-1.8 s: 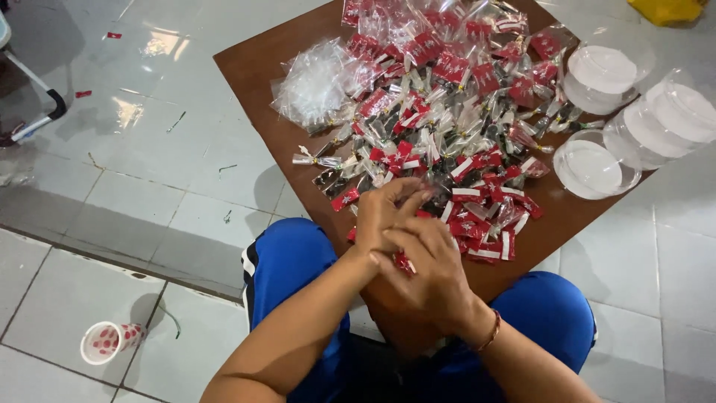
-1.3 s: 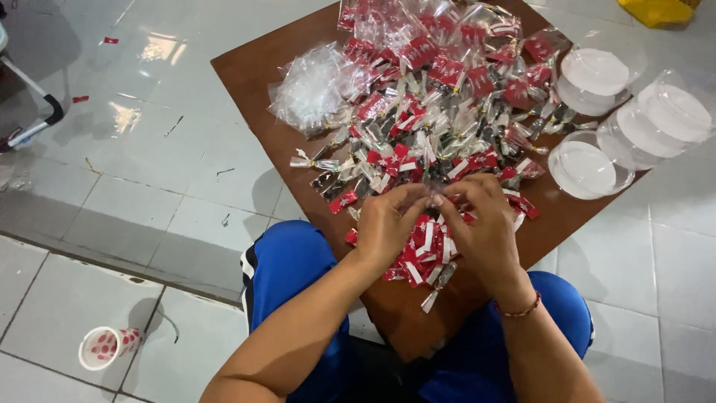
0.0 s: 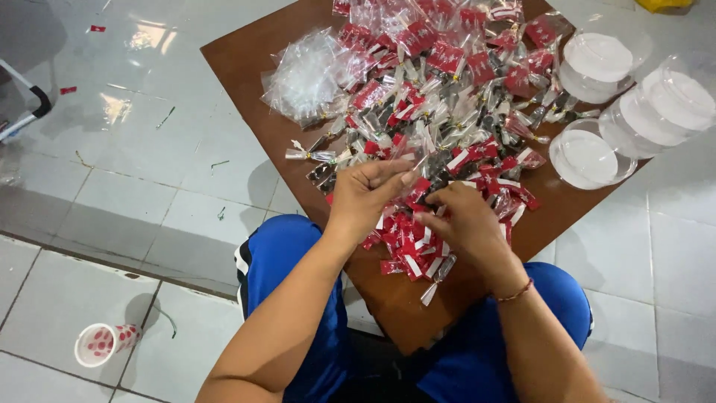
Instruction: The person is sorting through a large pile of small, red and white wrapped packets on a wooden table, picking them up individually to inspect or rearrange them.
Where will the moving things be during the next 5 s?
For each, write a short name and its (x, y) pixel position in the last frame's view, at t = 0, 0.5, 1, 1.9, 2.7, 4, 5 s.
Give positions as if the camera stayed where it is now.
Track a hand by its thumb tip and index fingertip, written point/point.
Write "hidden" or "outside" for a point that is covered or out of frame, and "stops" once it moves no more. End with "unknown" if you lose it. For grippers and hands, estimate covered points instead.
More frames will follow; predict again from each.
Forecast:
small clear plastic bag: (412, 160) (428, 174) (430, 172) (431, 172) (443, 184) (441, 186) (451, 189)
red and white packet: hidden hidden hidden (514, 154) (493, 160) (446, 200) (432, 203)
left hand: (410, 174)/(409, 162) (423, 183)/(420, 168) (423, 184)/(421, 170) (424, 185)/(420, 169) (433, 197)/(432, 179) (426, 198)/(431, 187) (435, 211)/(436, 194)
right hand: (417, 220)/(429, 204) (414, 225)/(421, 210) (410, 228)/(419, 208) (526, 152)/(510, 158) (503, 167)/(501, 155) (457, 196)/(456, 190) (456, 199)/(438, 206)

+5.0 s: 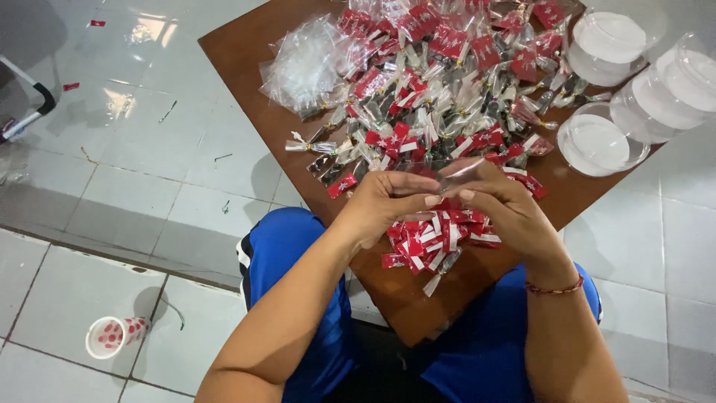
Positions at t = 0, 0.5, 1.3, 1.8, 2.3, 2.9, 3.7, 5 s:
small clear plastic bag: (453, 178) (423, 158) (425, 162) (437, 168) (437, 172) (443, 173) (446, 184) (435, 193)
red and white packet: (434, 193) (415, 170) (419, 174) (426, 180) (427, 182) (427, 183) hidden hidden
red and white packet: hidden hidden (441, 189) (475, 147) (458, 163) (449, 167) (441, 179) (423, 191)
left hand: (437, 201)/(438, 184) (409, 166)/(407, 150) (414, 172)/(410, 154) (423, 178)/(418, 160) (425, 183)/(422, 164) (423, 184)/(422, 166) (426, 190)/(425, 176) (436, 206)/(439, 189)
right hand: (458, 188)/(441, 196) (476, 162)/(465, 158) (415, 203)/(423, 191) (493, 157)/(490, 140) (472, 163)/(476, 155) (463, 166)/(473, 162) (451, 188)/(461, 152) (447, 201)/(449, 194)

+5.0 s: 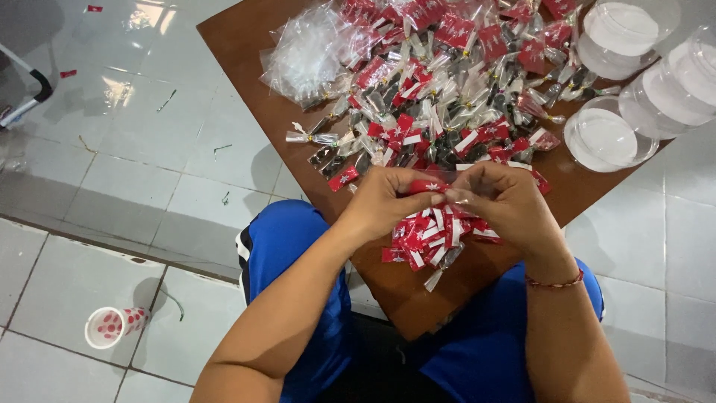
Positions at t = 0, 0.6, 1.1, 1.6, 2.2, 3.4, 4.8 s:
small clear plastic bag: (439, 188) (427, 174) (409, 155) (412, 158) (425, 164) (436, 170) (441, 186)
red and white packet: (426, 186) (413, 172) (399, 154) (401, 159) (410, 166) (408, 176) (415, 185)
red and white packet: hidden hidden hidden (472, 147) (465, 156) (451, 165) (437, 177)
left hand: (439, 201)/(442, 184) (425, 185)/(424, 172) (417, 159)/(414, 146) (423, 164)/(419, 150) (429, 174)/(427, 158) (434, 175)/(437, 160) (443, 191)/(448, 187)
right hand: (451, 196)/(452, 189) (471, 162)/(461, 158) (412, 249)/(412, 224) (481, 156)/(477, 143) (478, 161)/(480, 150) (469, 169)/(484, 159) (457, 186)/(460, 176)

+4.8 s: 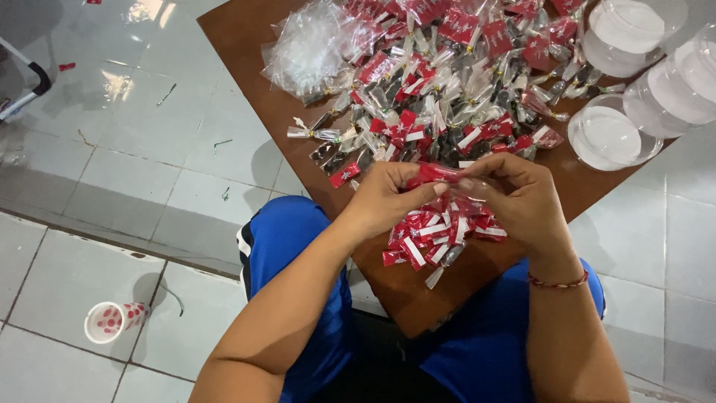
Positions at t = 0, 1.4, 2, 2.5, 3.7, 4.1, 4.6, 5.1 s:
small clear plastic bag: (445, 182) (450, 167) (436, 167) (436, 174) (539, 56) (498, 40) hidden hidden
red and white packet: (418, 181) (437, 170) (430, 175) (431, 177) (534, 66) (495, 48) hidden hidden
red and white packet: (441, 174) (450, 160) (438, 166) (439, 172) (536, 51) (492, 35) hidden hidden
left hand: (447, 187)/(452, 184) (442, 176)/(437, 157) (449, 189)/(437, 153) (446, 189)/(442, 170) (457, 212)/(465, 183) (461, 219)/(470, 193) (462, 250)/(465, 243) (445, 297)/(443, 285)
right hand: (461, 183)/(464, 172) (493, 152)/(488, 147) (466, 166)/(464, 158) (459, 168)/(455, 164) (556, 70)/(562, 65) (497, 64)/(498, 58) (422, 59)/(421, 54) (336, 83)/(338, 84)

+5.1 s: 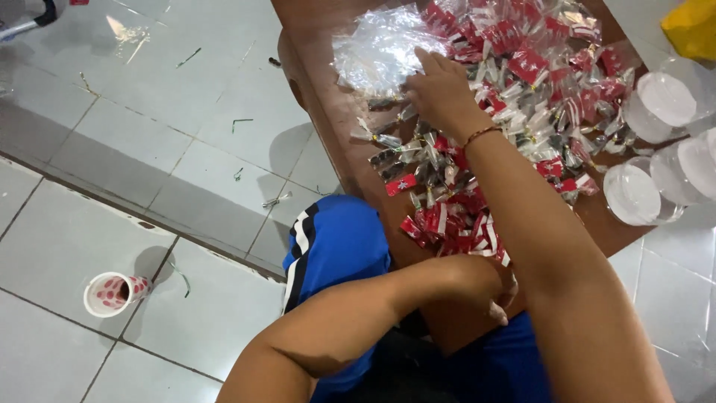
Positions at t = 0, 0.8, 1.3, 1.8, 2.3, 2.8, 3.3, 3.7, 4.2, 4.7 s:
small clear plastic bag: hidden (467, 71) (512, 197) (526, 217) (519, 217) (513, 218) (532, 219) (512, 216) (531, 218) (526, 218)
left hand: (499, 324)/(495, 311) (511, 305)/(503, 297) (514, 178)/(516, 176) (525, 198)/(524, 211) (522, 200)/(520, 226) (513, 200)/(508, 226) (531, 201)/(524, 218) (519, 192)/(518, 228) (525, 195)/(528, 224) (529, 196)/(528, 219)
right hand: (413, 94)/(413, 95) (469, 86)/(479, 67) (519, 215)/(527, 194) (548, 201)/(531, 209) (533, 202)/(527, 211) (512, 215)/(511, 219) (560, 202)/(543, 216) (505, 217)/(507, 219) (557, 203)/(545, 216) (545, 205)/(532, 218)

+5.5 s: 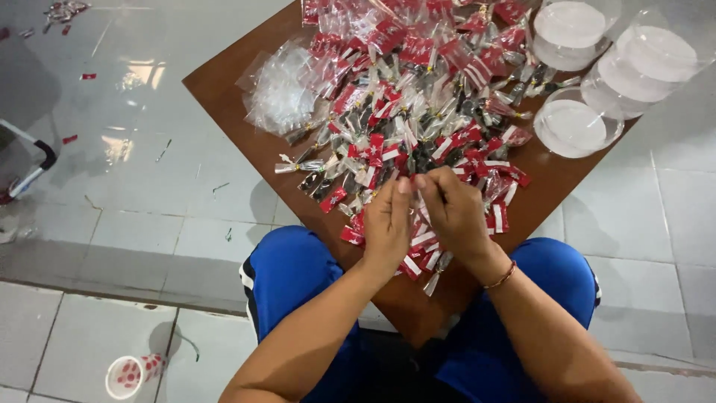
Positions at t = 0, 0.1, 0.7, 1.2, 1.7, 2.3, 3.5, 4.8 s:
left hand: (404, 182)/(415, 210) (396, 180)/(407, 207) (393, 178)/(412, 201) (409, 181)/(422, 192) (413, 180)/(421, 187) (420, 185)/(430, 185) (410, 181)/(416, 180) (416, 187)/(419, 181)
right hand: (421, 177)/(423, 189) (420, 191)/(423, 203) (430, 174)/(429, 191) (432, 174)/(430, 189) (440, 169)/(437, 187) (430, 170)/(427, 187) (430, 171)/(430, 186) (440, 169)/(438, 184)

